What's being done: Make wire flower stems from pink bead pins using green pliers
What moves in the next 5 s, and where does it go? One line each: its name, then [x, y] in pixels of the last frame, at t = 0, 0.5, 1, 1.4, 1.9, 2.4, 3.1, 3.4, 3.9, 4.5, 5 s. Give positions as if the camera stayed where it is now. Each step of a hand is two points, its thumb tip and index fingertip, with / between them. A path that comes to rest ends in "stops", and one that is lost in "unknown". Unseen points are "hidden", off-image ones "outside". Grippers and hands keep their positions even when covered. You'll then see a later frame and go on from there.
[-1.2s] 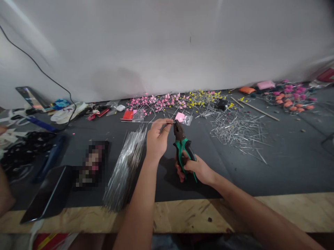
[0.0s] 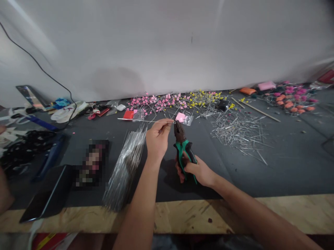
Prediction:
single thin metal wire: [147, 121] [148, 120] [144, 124] [144, 128] [151, 121] [148, 120] [144, 120] [147, 119] [148, 128] [148, 125] [146, 122]
left hand: [171, 124]/[173, 122] [171, 124]/[173, 121] [175, 124]/[167, 115] [174, 122]/[169, 116] [176, 127]/[169, 117] [172, 124]/[167, 117] [168, 122]/[165, 123] [168, 122]/[168, 120] [175, 126]/[175, 122] stops

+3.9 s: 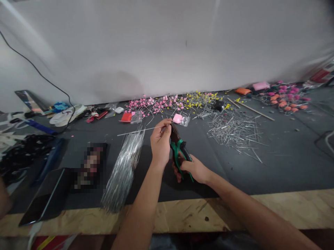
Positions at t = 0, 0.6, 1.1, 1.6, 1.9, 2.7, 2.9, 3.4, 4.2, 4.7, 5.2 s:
single thin metal wire: [145, 130] [144, 127] [142, 125] [148, 125] [148, 125] [147, 125] [147, 125] [146, 125] [146, 123] [147, 122] [144, 127]
left hand: [170, 127]/[171, 123] [169, 127]/[170, 121] [169, 126]/[170, 122] [168, 126]/[172, 124] [174, 127]/[171, 128] [165, 125]/[164, 120] [164, 124]/[161, 118] [159, 124]/[161, 124] [165, 126]/[164, 122] [168, 126]/[170, 124] [172, 128]/[169, 127]
right hand: [180, 169]/[174, 164] [180, 169]/[176, 167] [180, 169]/[176, 166] [184, 172]/[174, 166] [184, 173]/[173, 167] [186, 169]/[175, 162] [187, 171]/[175, 164] [184, 175]/[173, 169] [183, 171]/[174, 165] stops

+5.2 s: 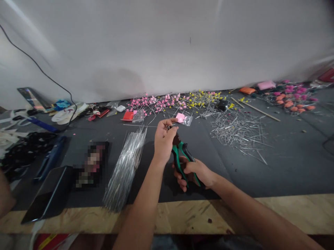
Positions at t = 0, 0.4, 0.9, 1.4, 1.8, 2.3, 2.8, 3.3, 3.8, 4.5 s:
single thin metal wire: [147, 126] [148, 125] [153, 123] stops
left hand: [176, 128]/[172, 126] [174, 128]/[171, 127] [173, 126]/[173, 122] [165, 124]/[167, 122] [160, 123]/[165, 128] [164, 123]/[166, 128] [167, 124]/[170, 122] [166, 124]/[165, 122] [171, 126]/[170, 121] [173, 126]/[171, 125]
right hand: [185, 173]/[176, 165] [185, 173]/[176, 166] [187, 169]/[178, 161] [188, 171]/[178, 165] [190, 175]/[178, 169] [188, 170]/[178, 165] [189, 167]/[180, 162] [187, 170]/[177, 162] stops

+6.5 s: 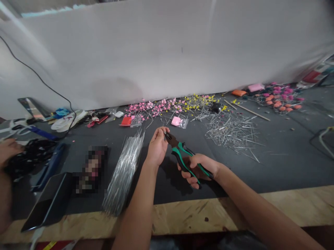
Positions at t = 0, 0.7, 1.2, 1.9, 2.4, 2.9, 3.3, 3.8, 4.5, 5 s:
single thin metal wire: [156, 131] [155, 130] [151, 126] [150, 126] [150, 127] [153, 128] [156, 125] [157, 127] stops
left hand: [162, 129]/[165, 133] [163, 131]/[162, 130] [165, 131]/[163, 128] [165, 130]/[164, 128] [163, 129]/[159, 127] [165, 130]/[159, 120] [165, 130]/[164, 126] [165, 130]/[168, 128] [166, 131]/[165, 127] [166, 130]/[167, 129]
right hand: [192, 168]/[180, 168] [187, 164]/[178, 161] [183, 168]/[181, 169] [183, 168]/[179, 168] [183, 169]/[176, 164] [187, 168]/[177, 164] stops

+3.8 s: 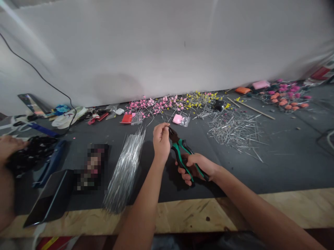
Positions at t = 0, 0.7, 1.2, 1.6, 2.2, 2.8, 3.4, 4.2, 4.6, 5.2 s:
green and black pliers: [179, 147] [179, 148] [178, 148] [179, 146] [181, 141] [183, 142] [181, 144] [182, 145] [181, 144] [186, 141]
single thin metal wire: [158, 124] [159, 125] [160, 125] [167, 123] [165, 125] [165, 124] [165, 124] [165, 123] [164, 124] [160, 127]
left hand: [166, 127]/[169, 126] [167, 128]/[166, 124] [167, 128]/[168, 126] [167, 128]/[167, 125] [164, 127]/[163, 126] [166, 128]/[165, 126] [166, 127]/[164, 125] [166, 127]/[165, 125] [166, 128]/[166, 126] [176, 132]/[178, 133]
right hand: [188, 166]/[178, 162] [187, 167]/[178, 162] [188, 168]/[178, 162] [188, 165]/[180, 161] [184, 158]/[183, 147] [188, 158]/[183, 149] [188, 159]/[183, 151] [188, 163]/[179, 149] [187, 162]/[180, 155] [188, 154]/[183, 148]

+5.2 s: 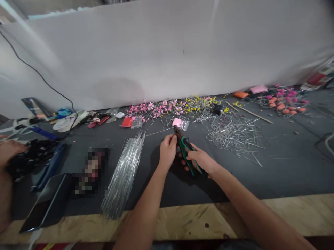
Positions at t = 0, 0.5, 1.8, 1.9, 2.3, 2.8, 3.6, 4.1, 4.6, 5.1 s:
single thin metal wire: [159, 131] [153, 138] [154, 141] [155, 141] [154, 138] [153, 139] [154, 139] [158, 138] [162, 135] [178, 143]
left hand: [175, 136]/[177, 137] [170, 135]/[167, 131] [167, 136]/[169, 134] [168, 135]/[169, 133] [169, 134]/[168, 133] [168, 134]/[168, 133] [167, 135]/[167, 133] [166, 134]/[165, 132] [163, 133]/[162, 133] [182, 143]/[181, 142]
right hand: [186, 158]/[182, 152] [186, 161]/[180, 152] [187, 164]/[181, 158] [187, 163]/[181, 158] [188, 163]/[180, 157] [187, 163]/[180, 156] [187, 164]/[181, 157] [188, 160]/[182, 154] [191, 151]/[189, 151] [186, 145]/[183, 144]

